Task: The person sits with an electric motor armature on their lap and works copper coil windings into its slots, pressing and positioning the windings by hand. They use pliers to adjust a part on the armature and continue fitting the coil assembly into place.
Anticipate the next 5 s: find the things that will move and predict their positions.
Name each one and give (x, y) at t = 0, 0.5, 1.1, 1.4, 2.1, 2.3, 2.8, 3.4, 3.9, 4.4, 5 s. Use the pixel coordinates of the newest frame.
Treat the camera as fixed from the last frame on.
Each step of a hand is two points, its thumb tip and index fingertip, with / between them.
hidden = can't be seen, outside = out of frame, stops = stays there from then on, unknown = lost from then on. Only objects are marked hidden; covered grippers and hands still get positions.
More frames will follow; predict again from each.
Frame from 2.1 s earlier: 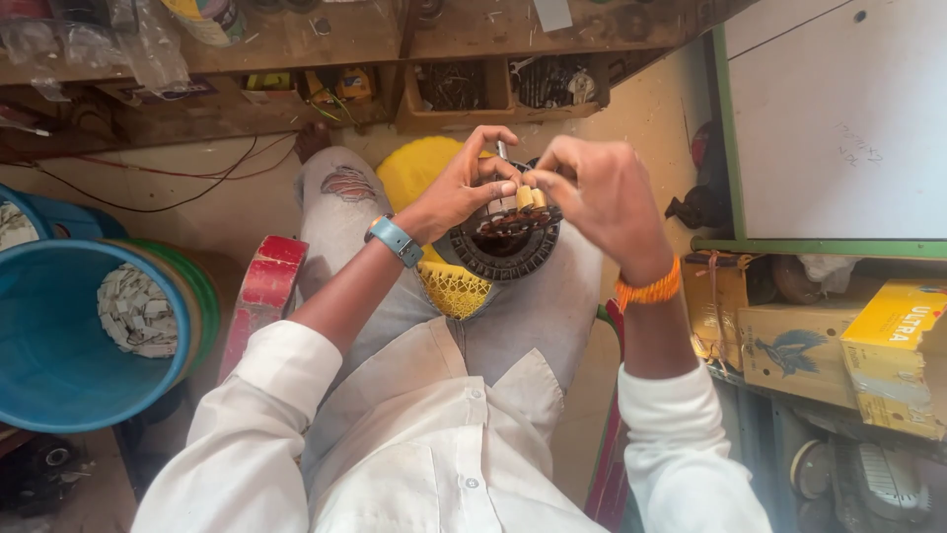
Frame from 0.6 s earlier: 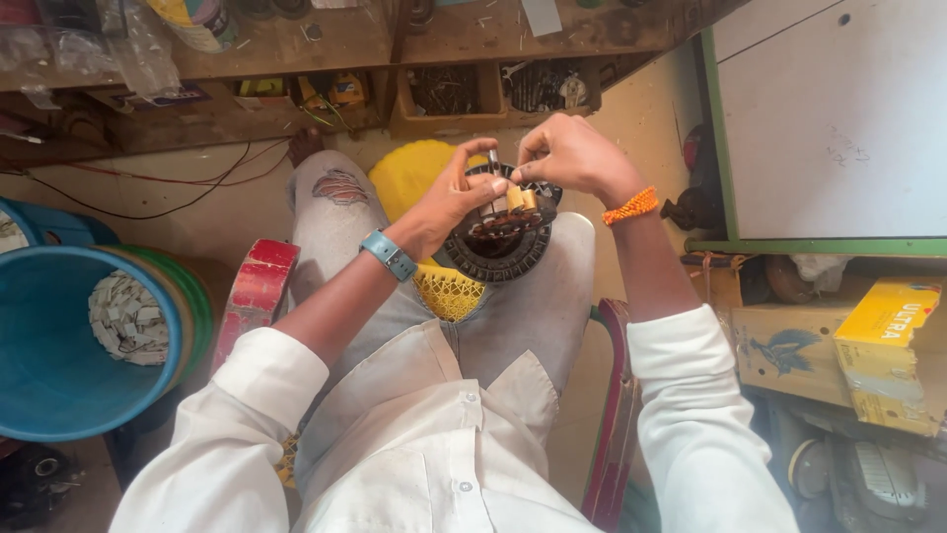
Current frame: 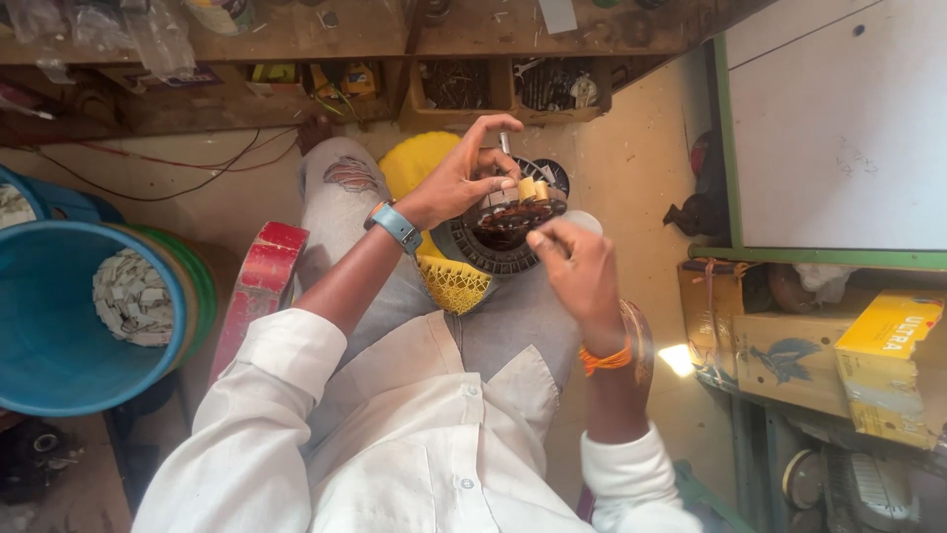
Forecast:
motor armature with copper coils and shaft: (521, 207) (508, 202) (492, 195) (493, 195) (495, 196) (495, 194) (492, 187) (493, 180) (497, 177) (499, 177) (508, 190)
left hand: (519, 187)/(524, 124) (513, 220)/(504, 170) (491, 209)/(484, 175) (492, 212)/(486, 180) (498, 210)/(490, 182) (499, 210)/(491, 183) (495, 203)/(487, 176) (497, 195)/(487, 172) (503, 193)/(493, 168) (508, 192)/(507, 163) (519, 201)/(515, 164)
right hand: (534, 237)/(539, 239) (528, 238)/(524, 241) (495, 231)/(496, 229) (481, 238)/(482, 225) (478, 241)/(479, 222) (480, 242)/(483, 225) (475, 219)/(475, 204) (486, 224)/(483, 209) (491, 225)/(485, 213) (479, 195)/(473, 192) (527, 239)/(527, 243)

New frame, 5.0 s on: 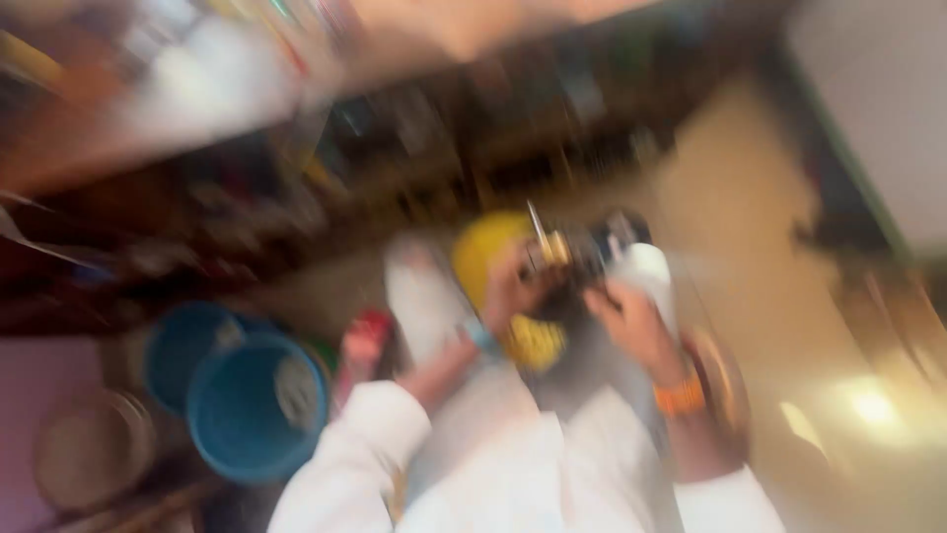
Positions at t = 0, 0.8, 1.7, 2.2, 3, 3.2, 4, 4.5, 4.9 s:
motor armature with copper coils and shaft: (553, 259) (564, 260) (571, 259) (566, 260) (576, 256) (578, 258) (580, 264) (580, 262) (584, 257)
thin copper wire strand: hidden (592, 236) (585, 268) (579, 229) (617, 307) (640, 266) (573, 228) (602, 300) (622, 247)
left hand: (566, 266)/(554, 236) (577, 271)/(565, 242) (570, 240)/(570, 226) (562, 236)/(561, 201) (582, 277)/(578, 232) (589, 274)/(575, 247) (568, 243)/(564, 202) (568, 245)/(574, 223) (592, 268)/(578, 242)
right hand: (591, 299)/(596, 302) (599, 227)/(603, 224) (586, 270)/(594, 256) (602, 227)/(591, 235) (622, 308)/(618, 308) (657, 266)/(654, 268) (574, 220)/(594, 219) (610, 300)/(621, 315) (629, 245)/(636, 244)

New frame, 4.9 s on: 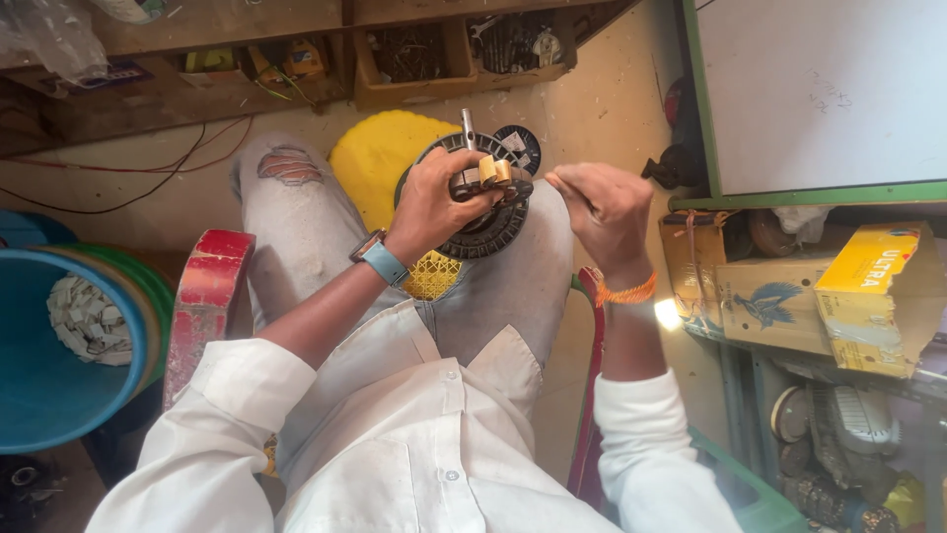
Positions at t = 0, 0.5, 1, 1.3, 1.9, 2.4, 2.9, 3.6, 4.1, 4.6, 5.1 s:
thin copper wire strand: (543, 178) (476, 130) (493, 211) (527, 216) (496, 140) (502, 174) (529, 232) (490, 130) (506, 188) (549, 219) (512, 135)
left hand: (499, 196)/(485, 162) (463, 132)/(462, 98) (479, 167)/(481, 110) (482, 184)/(487, 134) (500, 192)/(493, 149) (490, 166)/(491, 136) (486, 181)/(491, 149) (486, 171)/(488, 133) (490, 167)/(490, 146) (507, 208)/(501, 162) (505, 192)/(500, 151)
right hand: (551, 176)/(559, 176) (474, 121)/(492, 116) (501, 216)/(511, 226) (528, 216)/(537, 233) (500, 140)/(514, 136) (498, 174)/(525, 176) (530, 238)/(536, 253) (488, 121)/(505, 126) (511, 193)/(530, 200) (558, 220)/(563, 233) (515, 129)/(527, 124)

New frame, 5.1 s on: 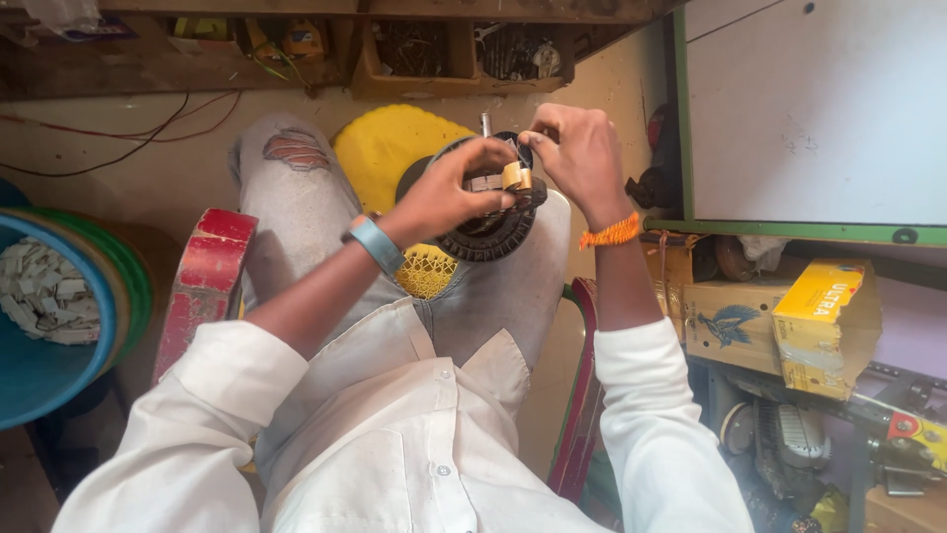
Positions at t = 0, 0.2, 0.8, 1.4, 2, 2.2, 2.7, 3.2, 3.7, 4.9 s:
thin copper wire strand: (519, 141) (497, 147) (511, 233) (565, 172) (509, 135) (520, 186) (528, 235) (525, 145) (521, 166) (528, 139)
left hand: (510, 196)/(508, 155) (492, 147)/(487, 112) (494, 171)/(496, 155) (502, 200)/(496, 167) (495, 167)/(485, 129) (499, 170)/(502, 136) (498, 208)/(498, 171) (507, 206)/(502, 162) (499, 174)/(500, 106) (508, 209)/(503, 162)
right hand: (523, 135)/(535, 132) (503, 140)/(509, 135) (512, 236)/(517, 241) (573, 172)/(579, 174) (513, 131)/(530, 132) (525, 185)/(543, 188) (531, 240)/(534, 248) (531, 140)/(538, 142) (533, 168)/(544, 167) (533, 136)/(547, 142)

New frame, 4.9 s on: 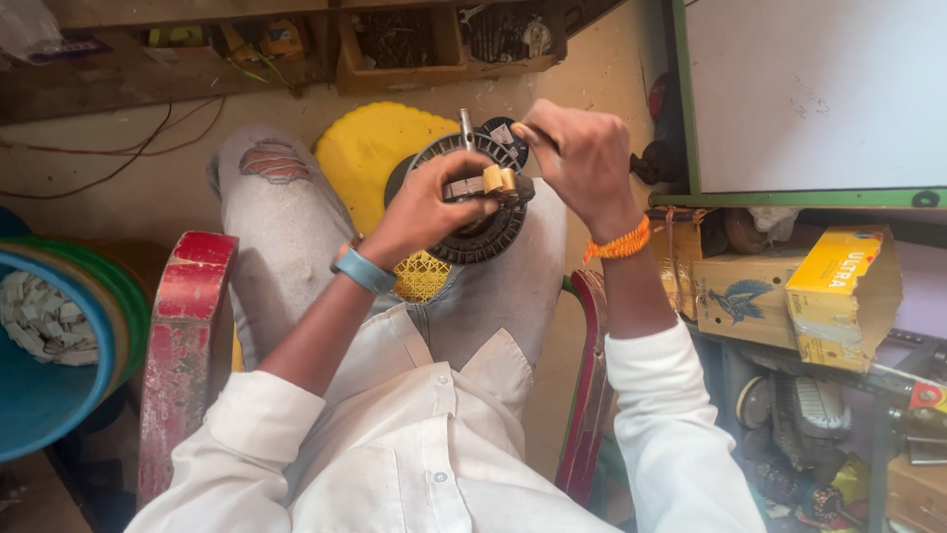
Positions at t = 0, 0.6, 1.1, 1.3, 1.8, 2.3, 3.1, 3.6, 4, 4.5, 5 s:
motor armature with copper coils and shaft: (488, 187) (480, 194) (487, 185) (488, 182) (484, 193) (487, 193) (476, 194) (464, 190) (461, 191) (477, 198) (459, 198)
black round ribbed stand: (469, 216) (469, 216) (469, 216) (469, 216) (469, 216) (469, 216) (469, 216) (469, 216) (469, 216) (473, 208) (452, 200)
thin copper wire strand: (512, 130) (494, 205) (533, 207) (532, 177) (470, 133) (493, 226) (488, 259) (510, 245) (531, 201) (526, 192) (451, 260)
left hand: (496, 205)/(489, 155) (476, 172)/(468, 147) (501, 209)/(489, 161) (494, 201)/(484, 166) (468, 161)/(459, 115) (478, 170)/(473, 153) (466, 175)/(462, 147) (452, 214)/(446, 171) (380, 222)/(365, 202) (412, 221)/(396, 201) (420, 124)/(422, 101)
right hand: (517, 126)/(533, 132) (505, 212)/(519, 213) (542, 205)/(550, 218) (543, 175)/(549, 183) (476, 127)/(485, 120) (493, 227)/(508, 239) (490, 261)/(497, 279) (512, 253)/(516, 247) (546, 210)/(534, 203) (533, 205)/(527, 192) (460, 270)/(462, 241)

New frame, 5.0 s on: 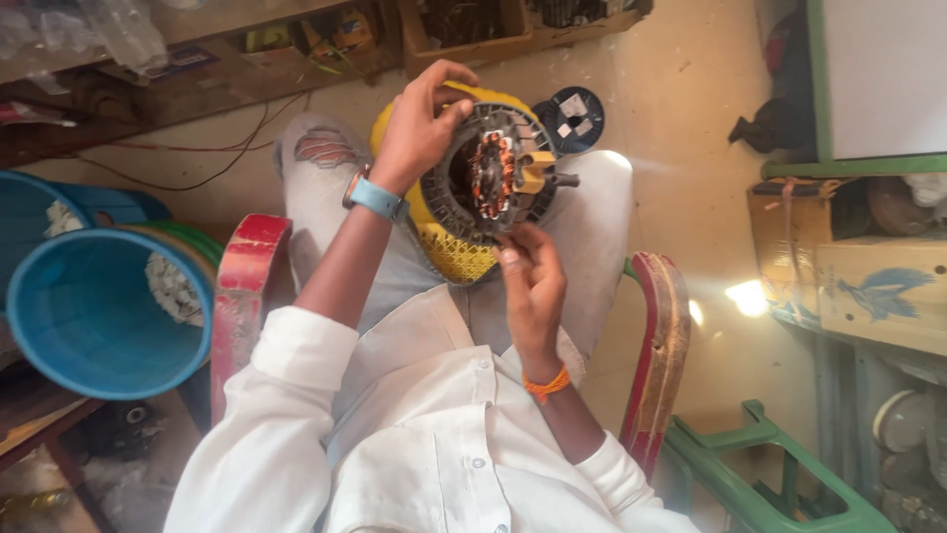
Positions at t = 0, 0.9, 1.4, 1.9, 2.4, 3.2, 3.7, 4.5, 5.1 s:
thin copper wire strand: (502, 238) (506, 227) (489, 219) (496, 240) (514, 235) (534, 224) (538, 213) (544, 236) (524, 249)
left hand: (470, 97)/(471, 72) (501, 183)/(503, 184) (484, 203)/(489, 206) (487, 217)/(491, 216) (526, 249)/(497, 170) (488, 188)/(508, 162) (509, 180)/(515, 165) (509, 202)/(522, 155) (508, 215)/(505, 155)
right hand: (509, 249)/(515, 219) (513, 271)/(511, 250) (502, 275)/(509, 233) (515, 266)/(503, 260) (518, 264)/(508, 262) (546, 235)/(529, 237) (555, 222)/(537, 228) (554, 243)/(552, 241) (533, 258)/(532, 249)

